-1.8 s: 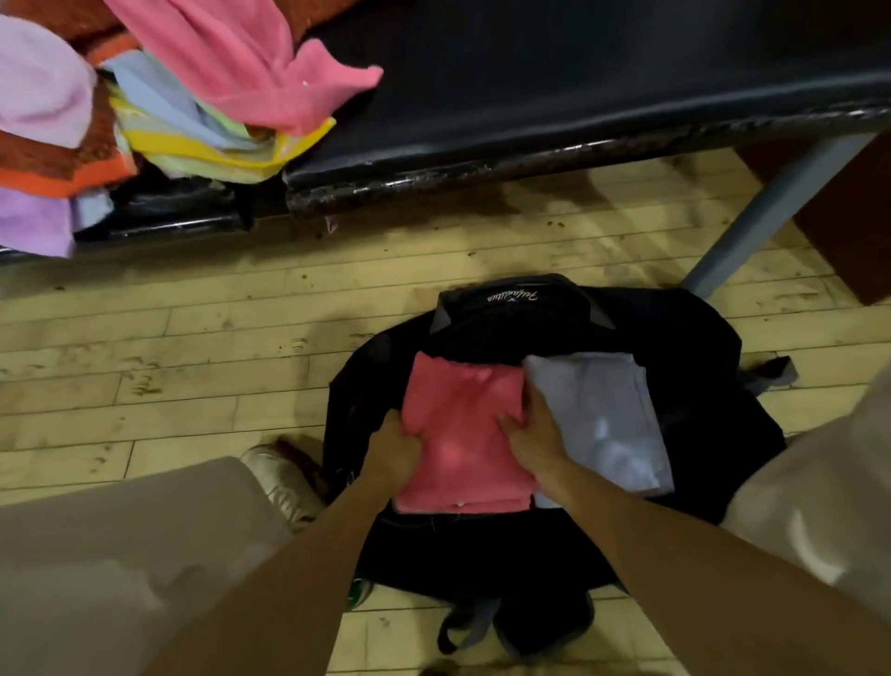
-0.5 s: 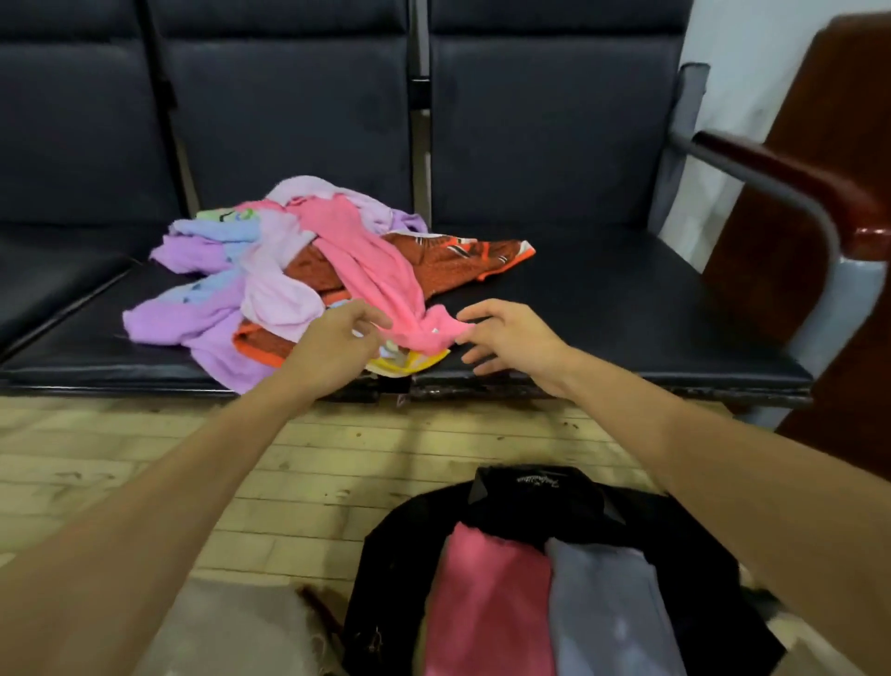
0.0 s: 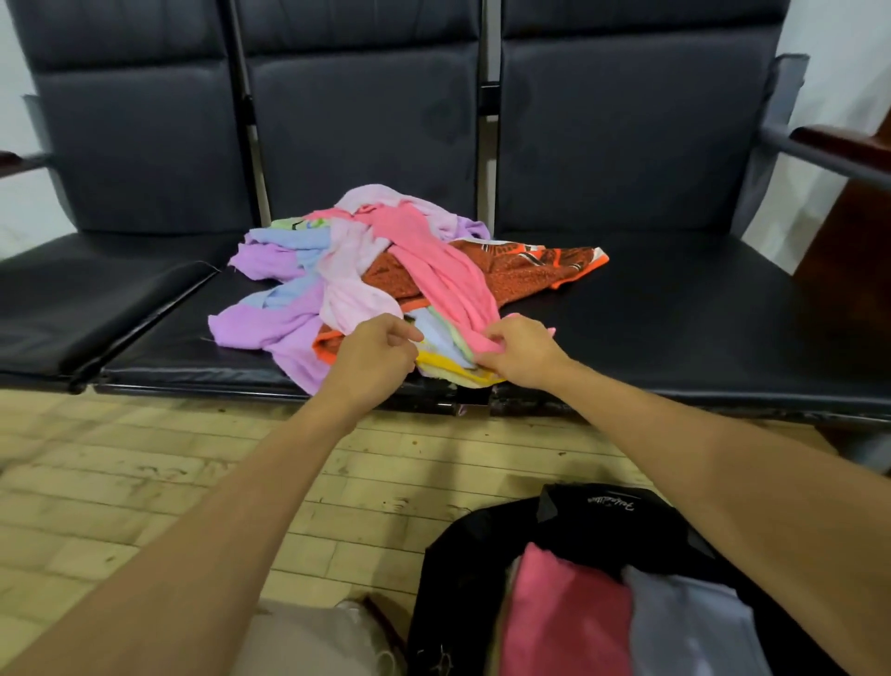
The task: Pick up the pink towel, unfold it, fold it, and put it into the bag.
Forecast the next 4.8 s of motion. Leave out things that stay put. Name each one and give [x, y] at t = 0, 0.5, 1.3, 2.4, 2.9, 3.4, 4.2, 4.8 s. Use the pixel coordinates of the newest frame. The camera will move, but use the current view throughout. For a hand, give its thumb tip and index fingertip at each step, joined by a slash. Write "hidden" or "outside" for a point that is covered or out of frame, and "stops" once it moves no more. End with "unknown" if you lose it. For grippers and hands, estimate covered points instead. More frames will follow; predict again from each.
pink towel: [443, 276] [476, 264] [529, 322] [562, 345] [569, 380] [564, 376] [582, 384] [603, 388]
left hand: [409, 350]/[424, 341] [505, 291]/[514, 292] [613, 332]/[573, 308] [608, 353]/[624, 355] [631, 361]/[614, 358] [621, 332]/[615, 331] [647, 346]/[648, 332] [602, 319]/[594, 317]
right hand: [473, 357]/[487, 367] [584, 241]/[560, 241] [700, 325]/[724, 355] [669, 339]/[645, 344] [660, 399]/[635, 393] [648, 397]/[629, 386] [713, 323]/[702, 310] [779, 317]/[787, 320]

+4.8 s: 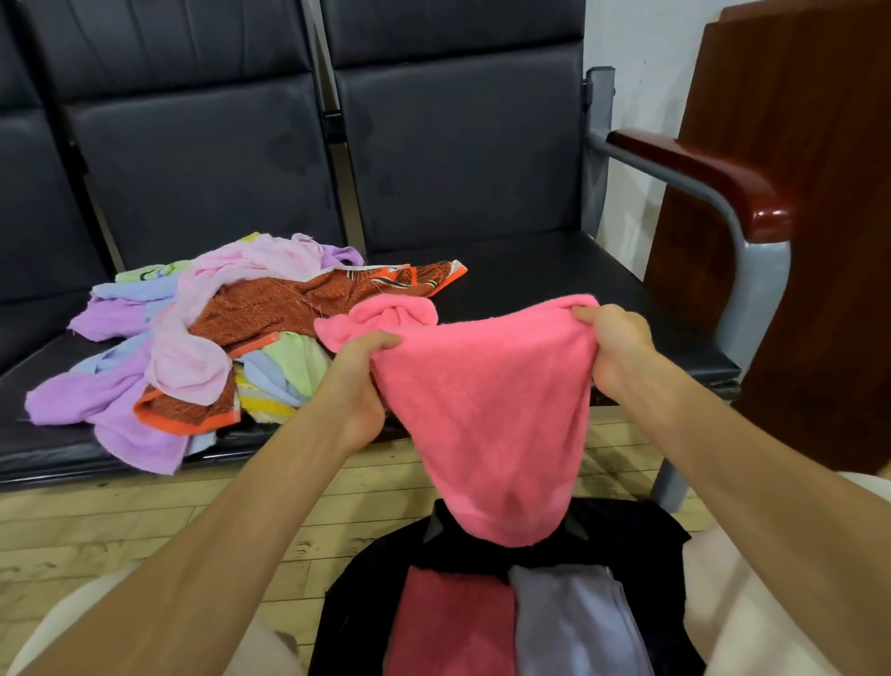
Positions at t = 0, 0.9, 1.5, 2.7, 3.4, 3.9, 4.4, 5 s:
pink towel: [484, 393] [473, 418] [471, 401] [527, 282] [502, 295] [524, 300] [511, 288] [502, 291]
left hand: [403, 341]/[407, 338] [349, 341]/[337, 331] [335, 308]/[350, 291] outside [207, 14]/[196, 40] [259, 103]/[264, 85] [278, 95]/[287, 103] [333, 160]/[347, 161]
right hand: [570, 313]/[579, 315] [589, 310]/[586, 312] [609, 295]/[593, 274] outside outside [768, 45]/outside [715, 94]/[733, 61] [649, 124]/[638, 120]

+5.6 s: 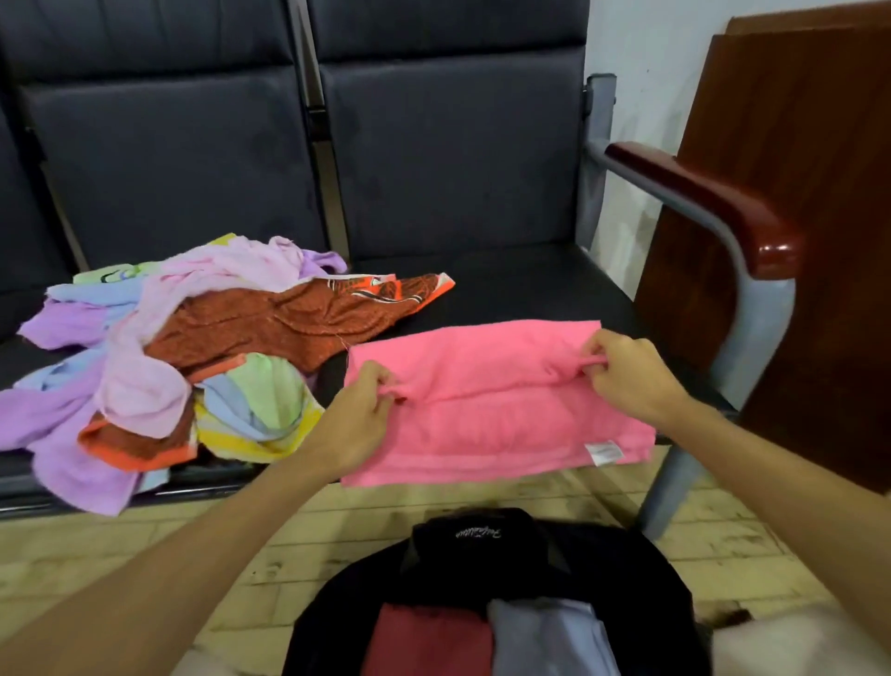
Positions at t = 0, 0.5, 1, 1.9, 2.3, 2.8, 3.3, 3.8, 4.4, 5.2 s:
pink towel: [493, 400] [478, 379] [484, 384] [479, 389] [480, 390] [486, 394] [525, 395] [538, 397] [519, 396] [547, 580]
left hand: [383, 397]/[392, 383] [380, 388]/[399, 365] [333, 381]/[358, 369] [355, 401]/[347, 384] [378, 403]/[356, 409] [362, 361]/[369, 363] [515, 302]/[523, 313] [564, 362]/[580, 366] [467, 407]/[479, 396] [493, 565]/[505, 579]
right hand: [594, 373]/[581, 365] [576, 345]/[563, 341] [634, 333]/[619, 318] [620, 379]/[632, 380] [589, 368]/[614, 381] [581, 378]/[590, 376] [588, 370]/[580, 372] [604, 318]/[574, 356] [538, 336]/[527, 342] [591, 541]/[576, 517]

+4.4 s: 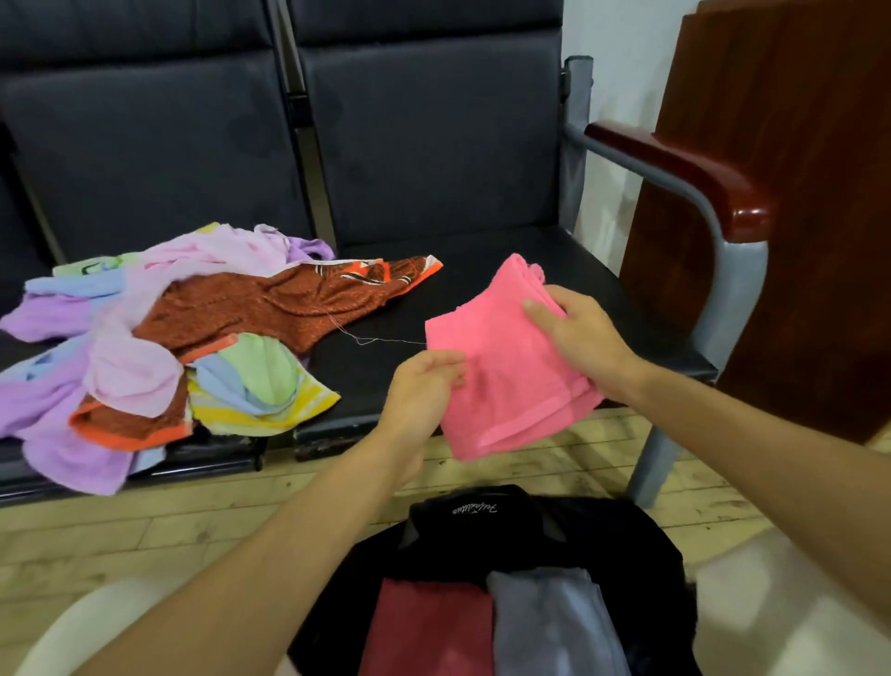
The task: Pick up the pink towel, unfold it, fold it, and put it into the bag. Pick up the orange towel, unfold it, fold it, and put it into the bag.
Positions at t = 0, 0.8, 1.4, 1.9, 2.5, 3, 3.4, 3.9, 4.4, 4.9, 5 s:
pink towel: [510, 365] [544, 544] [563, 659] [557, 657] [544, 596] stops
orange-brown towel: [258, 309] [258, 309] [258, 309] [258, 309] [258, 309] [258, 309] [258, 309] [245, 296] [281, 299] [383, 361] [380, 358]
left hand: [460, 369]/[472, 358] [491, 524]/[502, 537] [518, 632]/[505, 618] [497, 633]/[502, 636] [373, 420]/[382, 412] [174, 405]/[177, 378] [162, 401]/[158, 365] [158, 381]/[165, 352] [283, 350]/[256, 296] [413, 403]/[400, 352] [416, 398]/[411, 374]
right hand: [526, 298]/[516, 306] [584, 495]/[568, 475] [602, 615]/[602, 606] [596, 607]/[603, 611] [437, 413]/[424, 422] [293, 358]/[286, 353] [226, 350]/[217, 327] [220, 302]/[212, 291] [354, 238]/[352, 216] [504, 326]/[493, 312] [507, 329]/[487, 322]

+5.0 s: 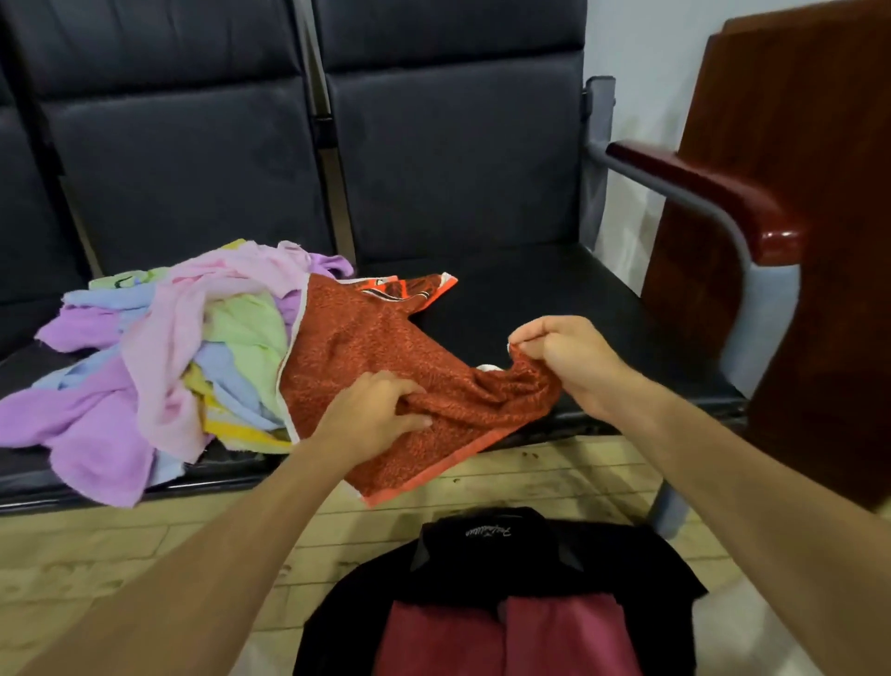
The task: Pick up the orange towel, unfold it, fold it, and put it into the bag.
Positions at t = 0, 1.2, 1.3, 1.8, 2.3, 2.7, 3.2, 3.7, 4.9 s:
orange-brown towel: [397, 376] [430, 412] [438, 415] [406, 433] [378, 435] [413, 422] [449, 435] [451, 428] [487, 382]
left hand: [432, 420]/[427, 395] [380, 399]/[351, 390] [378, 386]/[368, 382] [350, 370]/[357, 370] [321, 364]/[326, 376] [335, 363]/[341, 358] [317, 332]/[321, 334] [284, 319]/[309, 349] [334, 253]/[365, 242]
right hand: [525, 352]/[505, 345] [490, 428]/[506, 421] [493, 416]/[494, 408] [474, 407]/[469, 416] [409, 401]/[427, 405] [457, 365]/[451, 359] [516, 369]/[517, 347] [547, 418]/[553, 411] [624, 225]/[623, 218]

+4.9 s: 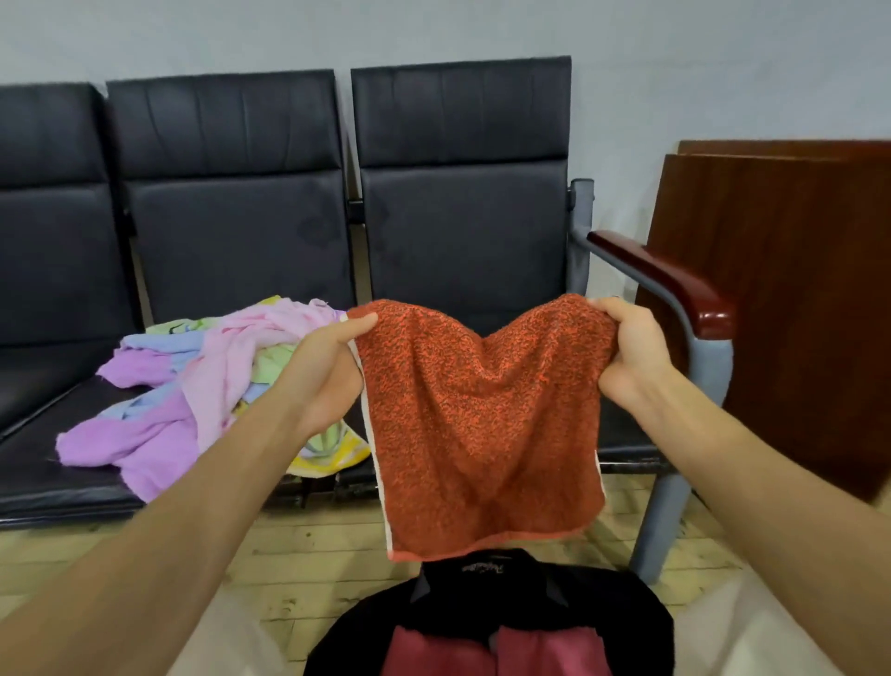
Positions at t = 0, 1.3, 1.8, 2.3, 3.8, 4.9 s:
orange-brown towel: [484, 425] [496, 383] [489, 404] [491, 375] [486, 471] [487, 415]
left hand: [381, 321]/[402, 314] [287, 206]/[304, 225] [305, 223]/[296, 222] [319, 243]/[327, 228] [425, 436]/[410, 402] [391, 368]/[393, 372]
right hand: [584, 309]/[582, 304] [670, 192]/[667, 211] [674, 222]/[671, 200] [667, 248]/[663, 232] [554, 415]/[545, 401] [565, 316]/[548, 314]

